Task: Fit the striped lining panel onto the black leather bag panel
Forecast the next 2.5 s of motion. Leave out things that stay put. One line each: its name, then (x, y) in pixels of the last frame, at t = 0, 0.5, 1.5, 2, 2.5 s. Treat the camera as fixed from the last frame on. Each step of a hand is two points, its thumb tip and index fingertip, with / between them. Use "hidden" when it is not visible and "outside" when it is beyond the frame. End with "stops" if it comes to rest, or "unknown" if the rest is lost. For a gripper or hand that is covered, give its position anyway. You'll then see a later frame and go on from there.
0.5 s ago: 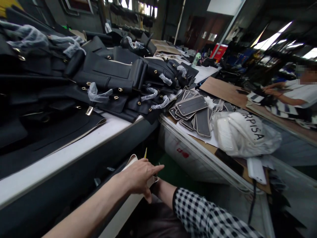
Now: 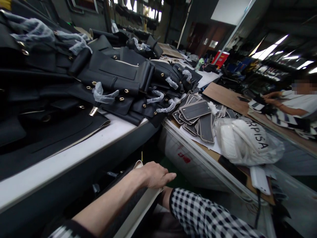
black leather bag with striped lining panel: (128, 213) (131, 212) (133, 204) stops
yellow scraper tool: hidden (166, 163) (170, 202) (164, 203) (161, 203)
left hand: (176, 176)/(168, 182) (168, 191)/(167, 180) (159, 190)/(166, 178) (157, 190)/(166, 178) (157, 187)/(167, 177)

